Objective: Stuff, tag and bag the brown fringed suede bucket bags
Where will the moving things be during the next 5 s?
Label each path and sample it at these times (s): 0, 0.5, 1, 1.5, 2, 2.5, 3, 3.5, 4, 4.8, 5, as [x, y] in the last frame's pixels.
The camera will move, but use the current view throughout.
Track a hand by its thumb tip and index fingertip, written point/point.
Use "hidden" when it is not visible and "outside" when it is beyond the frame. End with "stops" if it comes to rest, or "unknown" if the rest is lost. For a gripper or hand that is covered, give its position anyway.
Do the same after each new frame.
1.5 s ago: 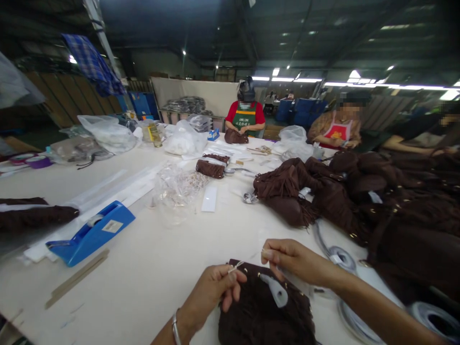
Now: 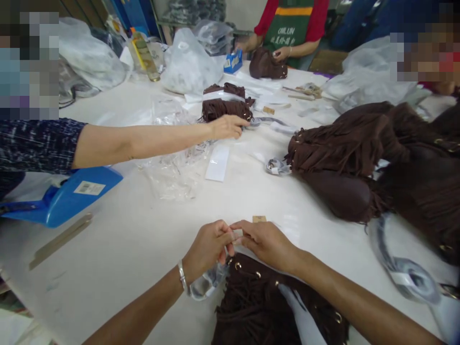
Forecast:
brown fringed suede bucket bag: [277, 307] [277, 307] [277, 307] [276, 301] [269, 294] [267, 294] [266, 294] [266, 294] [267, 295] [267, 317] [269, 319]
brown hang tag with string: [259, 221] [253, 215] [252, 219] [253, 219] [251, 217] [251, 216] [250, 216] [250, 218] [251, 219] [249, 224] [248, 225]
small coiled plastic-wrapped strap: [203, 285] [203, 285] [203, 285] [194, 268] [186, 253] [189, 249] [189, 247] [187, 248] [188, 247] [202, 241] [206, 239]
left hand: [236, 234]/[232, 241] [230, 241]/[226, 250] [228, 250]/[223, 251] [225, 273]/[230, 267] [218, 262]/[221, 264] [216, 262]/[221, 261] [215, 262]/[221, 263] [215, 262]/[221, 262] [215, 263]/[221, 263] [212, 256]/[218, 248] [212, 276]/[217, 277]
right hand: [241, 239]/[231, 231] [236, 240]/[232, 245] [238, 245]/[233, 246] [239, 248]/[236, 252] [243, 249]/[232, 252] [245, 251]/[232, 257] [242, 252]/[231, 258] [237, 251]/[228, 259] [234, 253]/[227, 259] [230, 257]/[230, 259] [231, 259]/[231, 260]

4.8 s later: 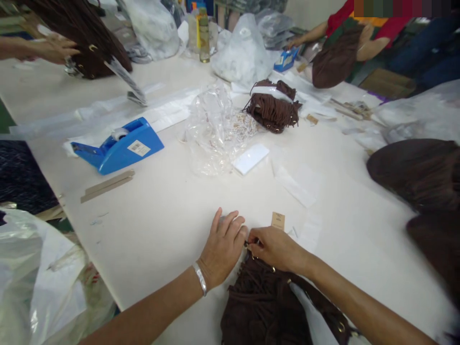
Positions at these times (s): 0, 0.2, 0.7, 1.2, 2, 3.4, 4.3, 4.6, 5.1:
brown fringed suede bucket bag: [277, 307] [275, 317] [271, 312] [278, 313] [296, 340] [327, 332] stops
brown hang tag with string: [277, 221] [277, 222] [278, 223] [279, 225] [281, 228] [260, 233] stops
left hand: [240, 239]/[246, 233] [235, 256]/[237, 258] [241, 251]/[243, 253] [246, 252]/[246, 263] [240, 252]/[237, 258] [254, 242]/[254, 251] [253, 243]/[254, 251] [254, 243]/[257, 251] [254, 255]/[259, 263]
right hand: [253, 245]/[251, 247] [254, 247]/[252, 248] [255, 246]/[254, 247] [257, 249]/[255, 249] [257, 255]/[247, 245] [259, 244]/[258, 244] [259, 242]/[255, 243] [260, 244]/[257, 247] [263, 246]/[258, 246]

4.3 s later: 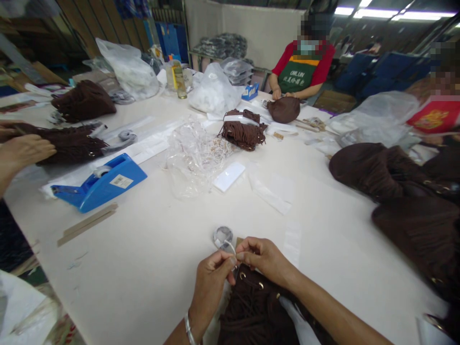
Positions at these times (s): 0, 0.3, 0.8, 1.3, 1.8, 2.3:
left hand: [235, 257]/[238, 266] [235, 257]/[239, 265] [234, 269]/[240, 276] [229, 263]/[226, 241] [235, 265]/[231, 242] [236, 261]/[234, 242]
right hand: [240, 256]/[238, 257] [241, 257]/[240, 260] [246, 259]/[242, 260] [247, 253]/[236, 242] [266, 267]/[246, 243] [255, 250]/[245, 239]

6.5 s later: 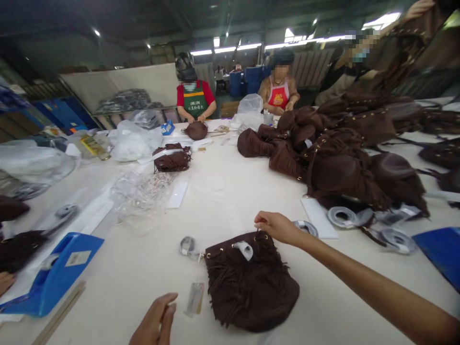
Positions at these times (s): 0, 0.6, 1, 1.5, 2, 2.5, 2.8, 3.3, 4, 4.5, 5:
brown fringed suede bucket bag: [249, 282] [246, 276] [246, 273] [241, 271] [239, 269] [240, 268] [241, 268] [241, 269] [240, 266] [241, 266] [247, 268]
right hand: [259, 223]/[257, 223] [270, 291]/[265, 266] [265, 278]/[264, 260] [263, 271]/[262, 257] [261, 271]/[260, 257] [261, 269]/[257, 251] [255, 274]/[238, 255] [260, 279]/[254, 276] [270, 268]/[263, 263] [254, 278]/[247, 259] [313, 247]/[315, 238]

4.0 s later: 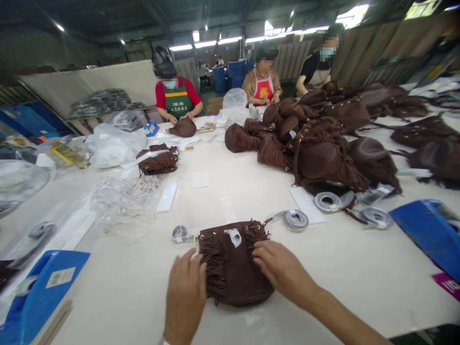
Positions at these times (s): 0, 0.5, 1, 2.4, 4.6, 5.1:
brown fringed suede bucket bag: [234, 262] [237, 261] [242, 262] [234, 245] hidden [238, 235]
small coiled plastic-wrapped strap: [180, 234] [180, 234] [180, 234] [190, 218] hidden [208, 227]
large coiled plastic-wrapped strap: [295, 219] [295, 219] [295, 220] hidden [298, 227] [302, 230]
left hand: [205, 271]/[205, 261] [232, 276]/[235, 255] [226, 269]/[219, 251] [202, 239]/[205, 237] unknown
right hand: [264, 260]/[257, 256] [250, 271]/[242, 254] [303, 235]/[305, 226] [192, 216]/[186, 213] [290, 213]/[296, 211] [296, 218]/[296, 217]

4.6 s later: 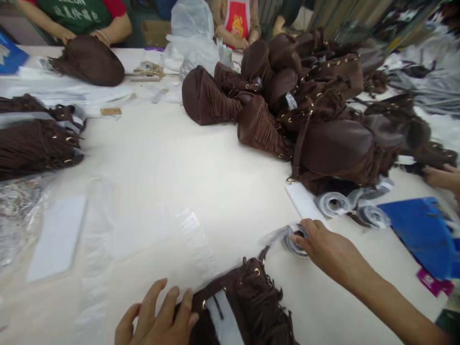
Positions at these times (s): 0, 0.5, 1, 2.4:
brown fringed suede bucket bag: hidden [230, 313] [235, 310] [224, 306]
small coiled plastic-wrapped strap: hidden [164, 317] [164, 317] [180, 290]
large coiled plastic-wrapped strap: [298, 239] [298, 239] [292, 215] hidden
right hand: [298, 234]/[304, 226] [302, 235]/[300, 230] [292, 210]/[293, 201] outside/[251, 303]

